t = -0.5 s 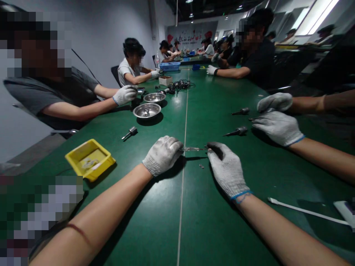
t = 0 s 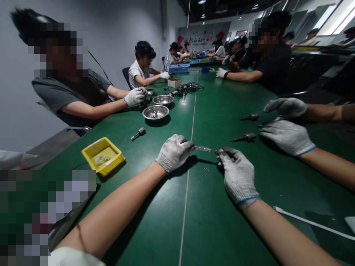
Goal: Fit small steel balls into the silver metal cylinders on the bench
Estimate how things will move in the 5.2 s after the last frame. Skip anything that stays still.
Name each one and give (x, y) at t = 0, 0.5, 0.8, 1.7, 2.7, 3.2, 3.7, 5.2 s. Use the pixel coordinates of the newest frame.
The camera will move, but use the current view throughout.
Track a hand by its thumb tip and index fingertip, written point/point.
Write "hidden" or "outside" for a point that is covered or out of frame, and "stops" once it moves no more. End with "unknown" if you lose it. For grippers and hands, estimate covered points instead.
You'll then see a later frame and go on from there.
thin metal screwdriver: (200, 149) (204, 150) (204, 148) (207, 154) (206, 156) (207, 155) (207, 154) (211, 150)
left hand: (193, 148)/(192, 146) (191, 148)/(190, 147) (188, 147)/(188, 145) (191, 149)/(192, 148) (195, 157)/(189, 155) (197, 156)/(190, 154) (196, 156)/(194, 149) (194, 151)/(194, 146)
right hand: (217, 148)/(219, 151) (217, 148)/(218, 149) (218, 149)/(220, 144) (222, 145)/(223, 153) (221, 147)/(224, 155) unknown

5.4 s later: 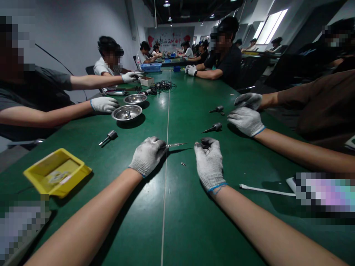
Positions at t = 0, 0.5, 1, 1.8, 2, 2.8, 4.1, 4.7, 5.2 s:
silver metal cylinder with shaft: (216, 127) (216, 127) (216, 127) (207, 139) (207, 138) (201, 142) (190, 149) (188, 154) (189, 157)
left hand: (166, 147)/(164, 148) (168, 144)/(163, 139) (207, 132)/(204, 130) (200, 150)/(197, 146) (201, 149)/(197, 147) (178, 161)/(181, 161) (178, 148)/(181, 151) (185, 156)/(190, 156) (186, 158)/(191, 158)
right hand: (196, 142)/(200, 142) (199, 144)/(201, 142) (209, 143)/(210, 140) (208, 142)/(209, 141) (209, 142)/(212, 141) (192, 142)/(195, 140) (183, 154)/(180, 145) (184, 163)/(174, 153) (184, 165)/(174, 156)

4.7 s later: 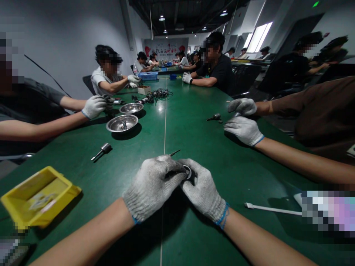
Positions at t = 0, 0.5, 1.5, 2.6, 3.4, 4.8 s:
left hand: (184, 173)/(189, 172) (184, 175)/(190, 175) (181, 168)/(187, 171) (177, 159)/(173, 165) (181, 175)/(185, 178) (178, 179)/(185, 182)
right hand: (183, 179)/(172, 169) (183, 182)/(172, 173) (181, 175)/(173, 165) (180, 172)/(176, 161) (180, 178)/(172, 166) (180, 182)/(171, 172)

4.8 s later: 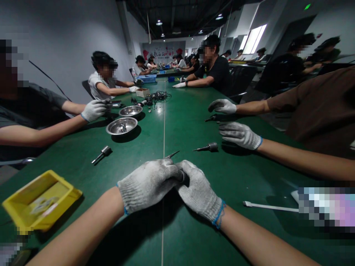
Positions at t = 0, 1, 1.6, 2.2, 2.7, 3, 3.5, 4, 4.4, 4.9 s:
silver metal cylinder with shaft: (183, 177) (191, 170) (192, 171) (190, 177) (189, 182) (190, 182) (188, 180) (186, 180) (188, 175) (191, 175)
left hand: (178, 180)/(185, 183) (175, 166)/(180, 167) (175, 168)/(178, 167) (187, 176)/(190, 179) (188, 180)/(191, 185) (185, 181)/(191, 186) (183, 182)/(191, 186) (182, 179)/(181, 182) (177, 153)/(173, 154) (183, 125)/(179, 117)
right hand: (180, 182)/(171, 172) (180, 168)/(179, 169) (180, 168)/(180, 171) (179, 181)/(179, 181) (178, 184)/(180, 187) (178, 183)/(179, 186) (177, 182)/(178, 185) (177, 182)/(176, 183) (182, 177)/(178, 173) (187, 172)/(182, 171)

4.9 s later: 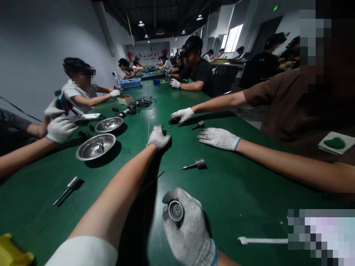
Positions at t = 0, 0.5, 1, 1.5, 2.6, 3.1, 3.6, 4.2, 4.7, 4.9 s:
thin metal screwdriver: (151, 183) (151, 183) (151, 183) (151, 183) (151, 183) (151, 183) (137, 189) (128, 195) stops
silver metal cylinder with shaft: (176, 211) (177, 211) (177, 208) (176, 208) (198, 191) (198, 189) (198, 187) (185, 197) (179, 202) (175, 200)
bunch of small steel balls: (169, 128) (166, 130) (163, 131) (163, 134) (180, 173) (168, 181) stops
small steel ball: hidden hidden hidden hidden (169, 214) (169, 214) (169, 214) (165, 209) (162, 204) (163, 203)
left hand: (169, 135)/(164, 126) (173, 129)/(172, 123) (160, 124)/(160, 125) (153, 118)/(161, 123) (175, 150)/(183, 170) (166, 167)/(165, 168) (140, 186)/(136, 187) (171, 215)/(167, 215) (155, 203)/(160, 201) (154, 199)/(159, 196)
right hand: (170, 207)/(165, 206) (170, 206)/(166, 207) (170, 207)/(167, 205) (169, 207)/(167, 205) (184, 188)/(183, 187) unknown

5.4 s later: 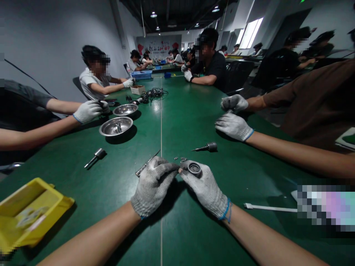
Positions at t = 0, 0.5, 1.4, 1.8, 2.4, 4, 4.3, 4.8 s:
left hand: (173, 171)/(179, 168) (173, 171)/(176, 171) (173, 171)/(175, 171) (173, 171)/(175, 171) (172, 171)/(176, 171) (170, 221)/(178, 206) (173, 171)/(179, 163) (174, 171)/(178, 171)

